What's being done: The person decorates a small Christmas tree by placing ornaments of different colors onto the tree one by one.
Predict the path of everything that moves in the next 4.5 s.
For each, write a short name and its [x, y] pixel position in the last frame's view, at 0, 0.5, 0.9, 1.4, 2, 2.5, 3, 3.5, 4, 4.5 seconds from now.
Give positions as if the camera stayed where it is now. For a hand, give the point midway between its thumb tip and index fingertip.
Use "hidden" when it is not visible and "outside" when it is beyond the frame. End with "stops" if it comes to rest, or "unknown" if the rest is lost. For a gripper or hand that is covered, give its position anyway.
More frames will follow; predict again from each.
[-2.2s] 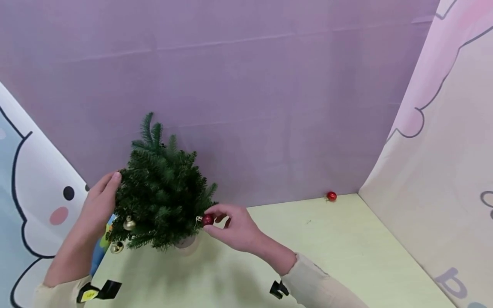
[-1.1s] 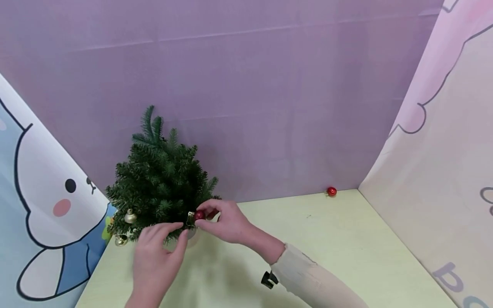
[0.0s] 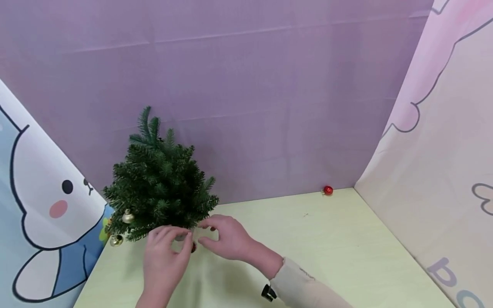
red bauble ornament: [192, 246] [191, 247] [191, 237] [191, 233] [193, 236] stops
left hand: [188, 235] [187, 237] [184, 225] [181, 221] [182, 225] [184, 228] [145, 209] [132, 174] [141, 177] [143, 179]
right hand: [196, 233] [187, 236] [188, 225] [188, 216] [189, 221] [194, 225] [231, 227] [270, 216] [323, 200] [330, 198]

